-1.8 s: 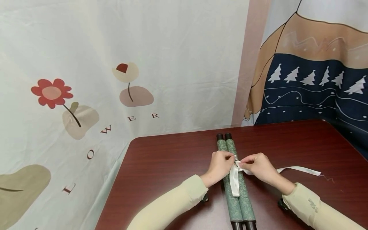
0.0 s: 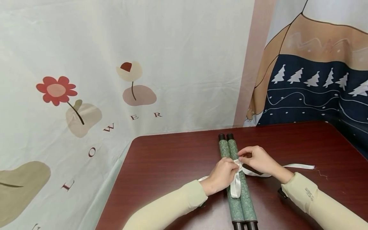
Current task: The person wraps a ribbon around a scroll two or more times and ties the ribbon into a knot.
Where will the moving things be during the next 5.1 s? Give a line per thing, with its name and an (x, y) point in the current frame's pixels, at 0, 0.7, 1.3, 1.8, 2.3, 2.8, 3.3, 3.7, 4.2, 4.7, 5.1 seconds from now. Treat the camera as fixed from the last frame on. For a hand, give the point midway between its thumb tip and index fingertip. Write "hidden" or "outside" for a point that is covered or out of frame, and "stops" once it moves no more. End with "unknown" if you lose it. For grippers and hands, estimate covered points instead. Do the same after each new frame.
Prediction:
white ribbon: (239, 166) (239, 168) (238, 168) (238, 168) (238, 166) (239, 165) (238, 165) (238, 166) (233, 165) stops
green rolled scroll with black ends: (238, 183) (238, 183) (238, 183) (238, 183) (238, 183) (238, 183) (238, 183) (238, 183) (232, 182) stops
left hand: (234, 169) (235, 170) (228, 180) (228, 195) (220, 186) (212, 183) (208, 177) (204, 172) (198, 169) stops
right hand: (234, 158) (229, 162) (231, 162) (231, 161) (237, 156) (242, 151) (247, 146) (252, 146) (254, 148) (259, 152) (266, 158)

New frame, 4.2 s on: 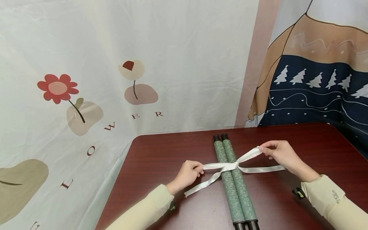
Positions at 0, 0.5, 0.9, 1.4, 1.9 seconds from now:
right hand: (255, 149) (260, 153) (267, 158) (274, 162) (273, 160)

